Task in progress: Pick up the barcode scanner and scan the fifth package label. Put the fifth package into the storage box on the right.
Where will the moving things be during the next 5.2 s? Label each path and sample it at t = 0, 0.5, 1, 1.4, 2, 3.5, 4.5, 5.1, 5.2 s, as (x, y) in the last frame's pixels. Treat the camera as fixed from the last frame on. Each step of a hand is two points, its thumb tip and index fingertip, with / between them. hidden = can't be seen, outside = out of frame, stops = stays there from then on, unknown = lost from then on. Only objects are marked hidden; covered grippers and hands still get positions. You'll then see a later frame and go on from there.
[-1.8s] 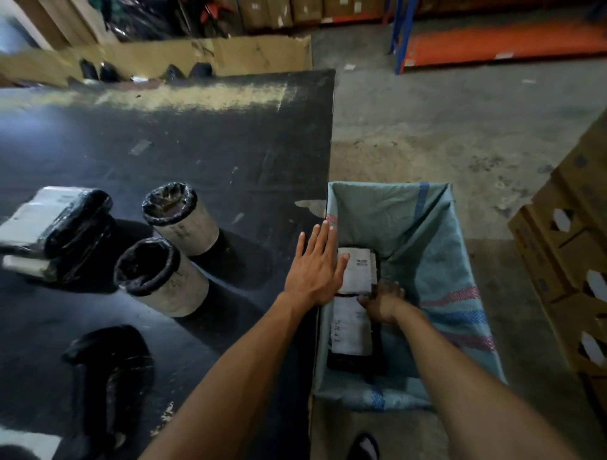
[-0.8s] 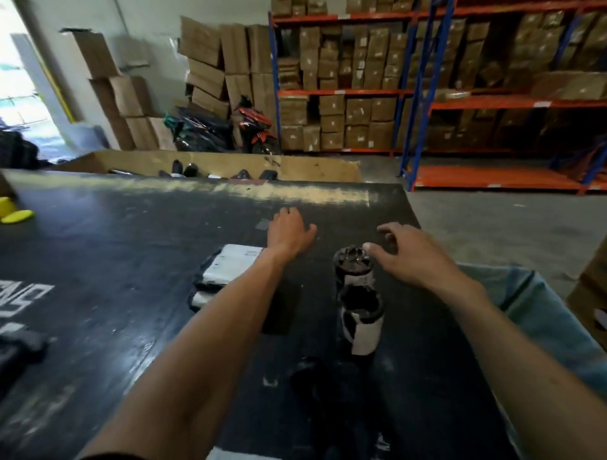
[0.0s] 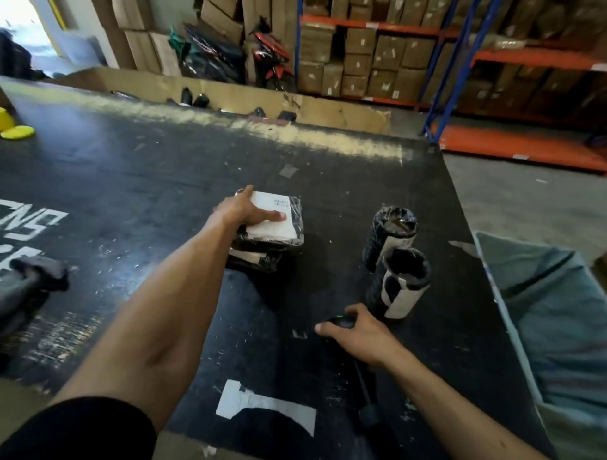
flat black-wrapped package with white label: (269, 218) (272, 222) (265, 220) (268, 219) (263, 215) (537, 195) (468, 298) stops
black handheld barcode scanner: (355, 360) (344, 267) (334, 230) (337, 228) (342, 245) hidden hidden hidden (352, 339)
left hand: (283, 215)/(249, 186) (291, 224)/(256, 184) (286, 223)/(246, 179) (289, 223)/(248, 176) (284, 214)/(239, 175) (544, 167)/(507, 144) (493, 275)/(483, 252) stops
right hand: (316, 321)/(343, 311) (319, 222)/(332, 224) (307, 184)/(327, 185) (308, 180)/(329, 179) (309, 199)/(332, 196) (539, 204)/(572, 159) (470, 299)/(481, 284) (470, 304)/(483, 294) (474, 308)/(487, 300)

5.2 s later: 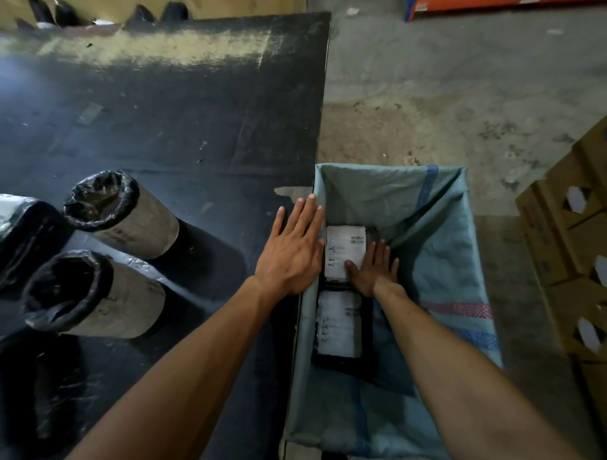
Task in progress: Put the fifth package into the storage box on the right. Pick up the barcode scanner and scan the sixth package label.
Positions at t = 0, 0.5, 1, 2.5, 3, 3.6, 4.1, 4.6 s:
flat black-wrapped package with white label: (21, 235) (21, 235) (21, 235) outside outside outside outside outside
black handheld barcode scanner: (19, 389) (19, 389) (19, 389) outside outside outside (15, 382) (15, 380)
left hand: (320, 236)/(318, 203) (319, 236)/(315, 210) (170, 168)/(160, 133) outside outside outside outside outside
right hand: (348, 260)/(374, 244) (340, 263)/(373, 244) (194, 208)/(256, 189) outside outside outside outside/(36, 310) outside

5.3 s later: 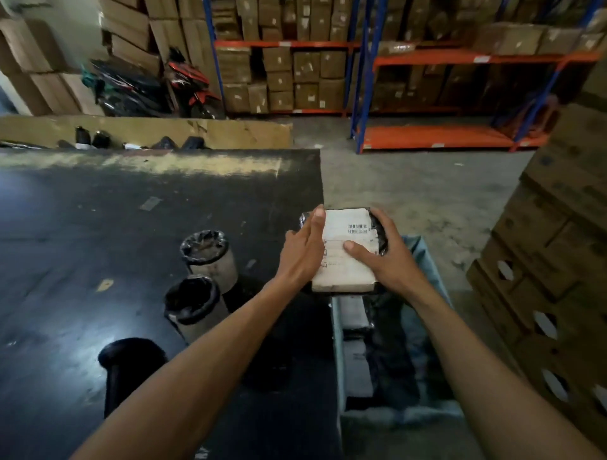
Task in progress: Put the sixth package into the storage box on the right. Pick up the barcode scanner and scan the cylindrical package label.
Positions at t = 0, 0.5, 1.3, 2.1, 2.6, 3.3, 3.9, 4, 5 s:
flat black-wrapped package with white label: (342, 249) (369, 340) (356, 365) (365, 363) stops
black-wrapped cylindrical package with white label: (196, 308) (196, 308) (196, 308) (196, 308) (196, 308) (174, 333) (97, 300) (92, 302) (71, 293)
black handheld barcode scanner: (123, 375) (123, 375) (123, 375) (123, 375) (127, 382) (132, 391) (138, 374) (141, 367) (113, 334)
left hand: (321, 209)/(324, 209) (350, 285)/(338, 265) (344, 288)/(335, 266) (352, 291)/(337, 267) (279, 261)/(270, 248) (169, 310)/(172, 274) (78, 293)/(86, 273) (77, 306)/(79, 275) (58, 304)/(45, 270)
right hand: (344, 245)/(367, 209) (368, 333)/(378, 311) (346, 364)/(360, 340) (357, 329)/(368, 322) (294, 293)/(314, 281) (94, 405)/(151, 350) (128, 414)/(125, 366) (119, 396)/(129, 355) (57, 289)/(113, 274)

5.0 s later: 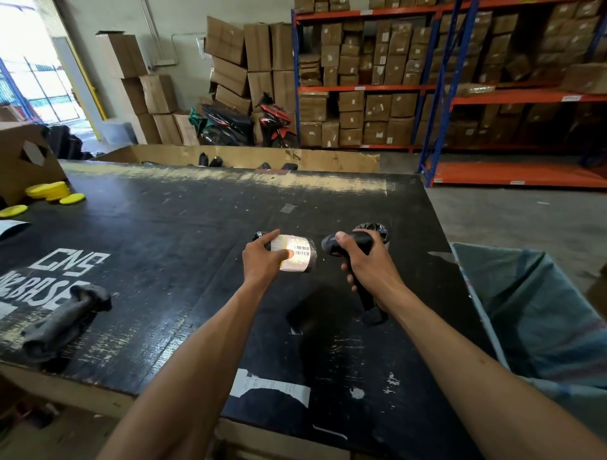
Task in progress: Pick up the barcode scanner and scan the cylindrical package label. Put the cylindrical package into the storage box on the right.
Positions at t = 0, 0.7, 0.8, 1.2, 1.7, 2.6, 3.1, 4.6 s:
black-wrapped cylindrical package with white label: (287, 252) (289, 252) (290, 252) (295, 258) (323, 260) (526, 269) (505, 320) (494, 327)
black handheld barcode scanner: (357, 269) (355, 269) (355, 269) (375, 319) (383, 335) (374, 329) stops
left hand: (289, 256)/(277, 233) (295, 253)/(281, 231) (295, 253)/(280, 232) (300, 259)/(286, 237) (327, 261)/(312, 239) (487, 253)/(487, 266) (465, 270)/(455, 253) (474, 270)/(460, 263)
right hand: (339, 232)/(348, 233) (338, 232)/(347, 232) (336, 232)/(347, 231) (342, 290)/(360, 281) (354, 309)/(384, 303) (525, 265)/(547, 261) (504, 317)/(514, 311) (508, 296)/(511, 296)

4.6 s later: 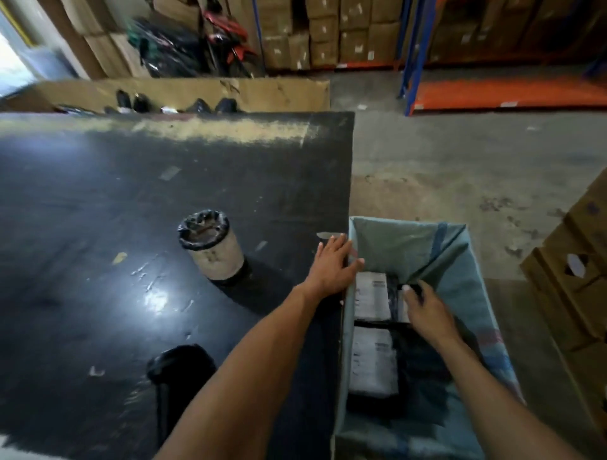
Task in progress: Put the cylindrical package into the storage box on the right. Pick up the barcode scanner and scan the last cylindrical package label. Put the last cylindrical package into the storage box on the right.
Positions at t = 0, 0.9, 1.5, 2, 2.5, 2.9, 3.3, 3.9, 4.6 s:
black-wrapped cylindrical package with white label: (212, 247) (192, 252) (126, 263) (121, 260) (117, 260) (119, 257) (137, 267) (231, 249) (421, 302)
black handheld barcode scanner: (173, 394) (171, 389) (118, 341) (84, 334) (94, 336) (132, 345) (189, 373) (187, 387) (187, 387)
left hand: (359, 260)/(352, 247) (180, 274)/(216, 244) (124, 289)/(128, 246) (125, 285)/(125, 242) (125, 282)/(123, 244) (121, 280)/(119, 236) (138, 291)/(134, 246) (236, 276)/(223, 223) (376, 294)/(367, 259)
right hand: (405, 287)/(416, 282) (115, 373)/(181, 333) (90, 295)/(119, 276) (51, 287)/(96, 259) (70, 281)/(107, 258) (96, 299)/(146, 275) (154, 337)/(203, 323) (263, 253)/(267, 267) (416, 288)/(441, 292)

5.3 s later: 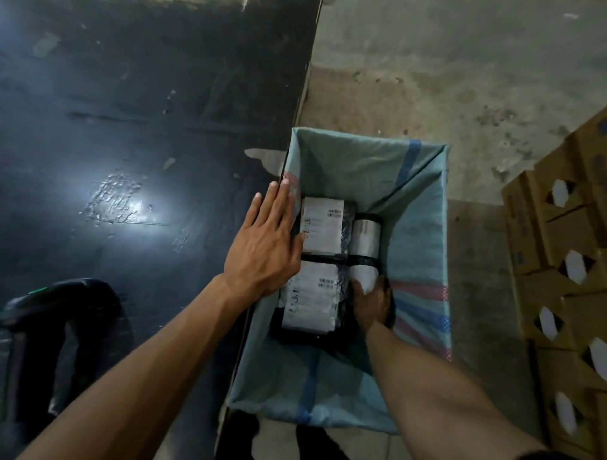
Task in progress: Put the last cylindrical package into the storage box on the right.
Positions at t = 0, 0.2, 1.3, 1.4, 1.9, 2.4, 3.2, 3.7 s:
black-wrapped cylindrical package with white label: (363, 281) (361, 282) (359, 294) (359, 294) (359, 294) (359, 294) hidden hidden
black handheld barcode scanner: (33, 351) (33, 351) (33, 351) (33, 351) (33, 351) (42, 359) (187, 261) (206, 250)
left hand: (301, 231)/(288, 185) (301, 231)/(288, 186) (299, 232)/(287, 185) (296, 232)/(283, 190) (130, 212)/(125, 185) (27, 271)/(14, 238) (23, 271)/(10, 238) (26, 271)/(15, 236)
right hand: (355, 280)/(379, 277) (353, 283)/(380, 279) (347, 269)/(370, 261) (339, 263)/(368, 254) (185, 246)/(244, 218) outside/(84, 272) (160, 206)/(224, 209) (181, 203)/(249, 197)

